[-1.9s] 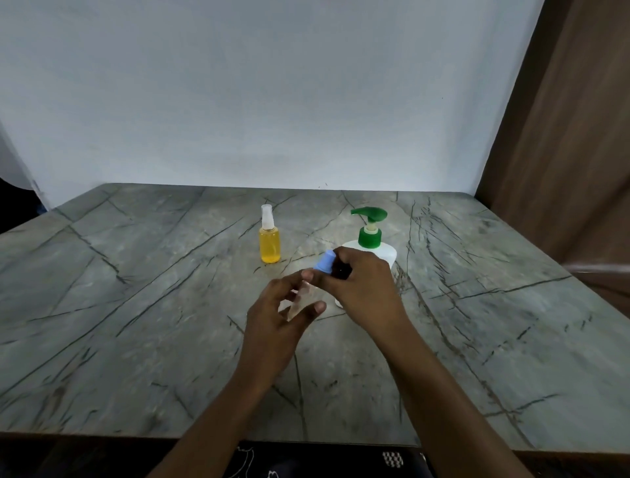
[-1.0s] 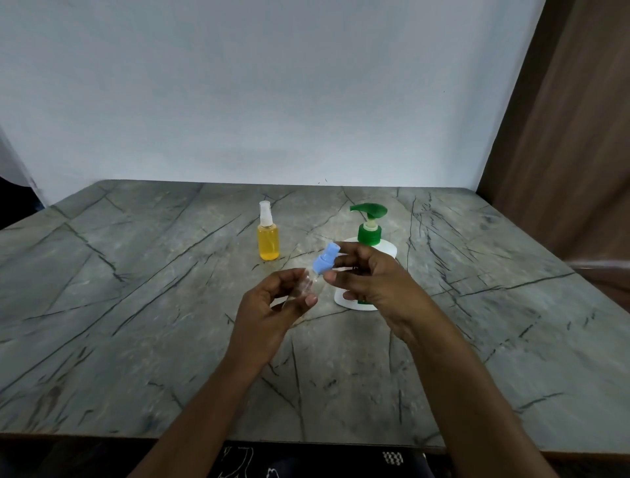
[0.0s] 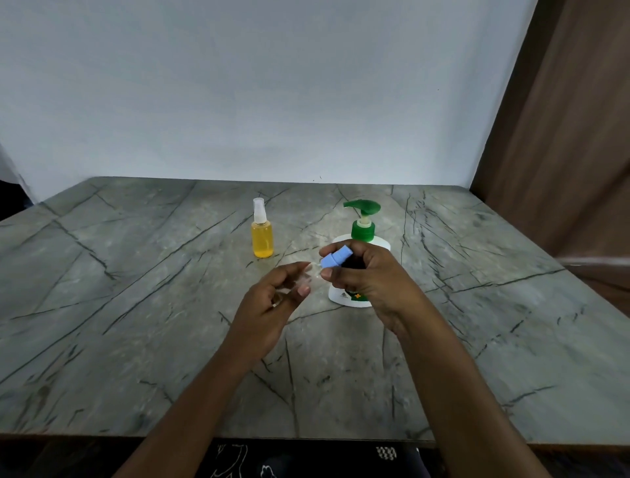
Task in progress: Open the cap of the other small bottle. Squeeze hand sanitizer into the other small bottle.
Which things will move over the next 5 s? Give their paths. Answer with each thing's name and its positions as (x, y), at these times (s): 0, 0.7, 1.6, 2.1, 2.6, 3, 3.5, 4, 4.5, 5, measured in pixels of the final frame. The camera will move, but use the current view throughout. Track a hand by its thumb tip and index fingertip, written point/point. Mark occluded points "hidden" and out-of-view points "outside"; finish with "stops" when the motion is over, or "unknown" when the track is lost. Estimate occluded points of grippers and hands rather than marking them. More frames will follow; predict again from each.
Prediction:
small clear plastic bottle: (295, 284) (303, 290) (299, 277) (300, 275) (300, 221) (312, 228) (317, 225) (320, 224) (322, 226) (323, 233)
blue spray cap with dip tube: (335, 258) (385, 256) (409, 324) (413, 327) (413, 301) stops
left hand: (310, 281)/(312, 262) (310, 298)/(310, 275) (308, 291)/(306, 266) (306, 287)/(304, 262) (315, 228)/(308, 196) (321, 236)/(316, 204) (327, 232)/(321, 198) (334, 229)/(324, 199) (334, 231)/(327, 203) (336, 237)/(328, 210)
right hand: (321, 275)/(322, 257) (371, 266)/(370, 249) (398, 333)/(403, 316) (403, 316)/(402, 290) (372, 195)/(368, 178) (370, 210)/(366, 199) (368, 209)/(362, 200) (370, 206)/(361, 203) (371, 216)/(361, 203) (363, 229)/(359, 213)

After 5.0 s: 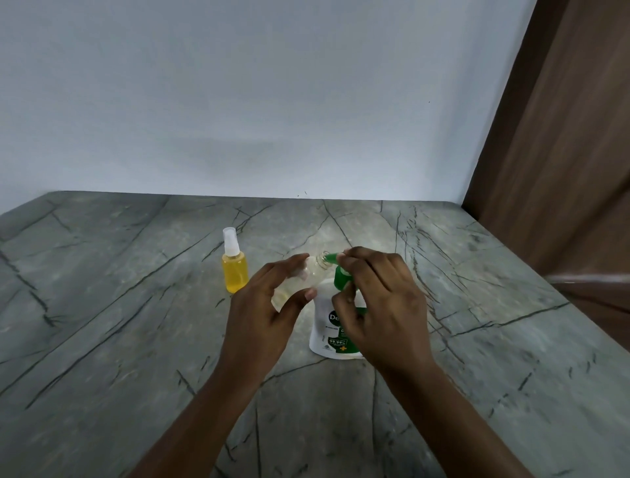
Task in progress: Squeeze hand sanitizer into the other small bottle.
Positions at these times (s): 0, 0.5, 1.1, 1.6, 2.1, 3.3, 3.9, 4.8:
left hand: (315, 286)/(307, 252) (318, 283)/(305, 248) (315, 282)/(306, 252) (324, 288)/(310, 255) (316, 284)/(307, 253) (325, 295)/(310, 262) stops
right hand: (347, 279)/(343, 256) (328, 273)/(333, 252) (325, 274)/(336, 250) (326, 279)/(338, 253) (332, 274)/(335, 251) (333, 281)/(336, 256) (335, 275)/(335, 249) (327, 283)/(337, 249)

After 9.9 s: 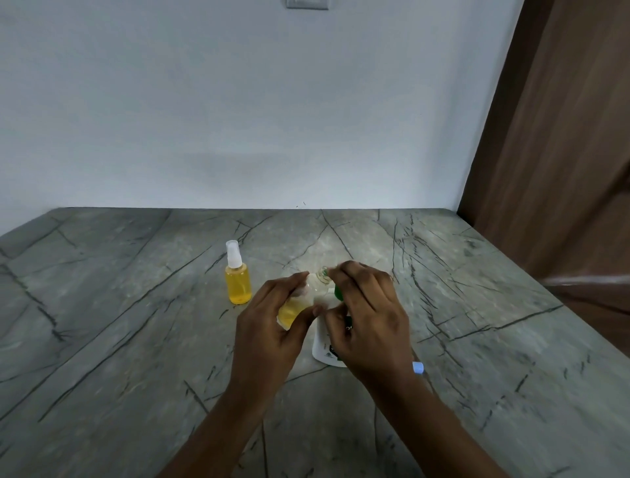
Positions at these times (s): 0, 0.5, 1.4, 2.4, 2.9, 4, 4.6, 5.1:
right hand: (334, 293)/(333, 267) (335, 291)/(334, 262) (338, 287)/(335, 259) (347, 286)/(335, 262) (346, 285)/(336, 260) (329, 292)/(334, 262) (326, 289)/(333, 262) (326, 296)/(335, 268)

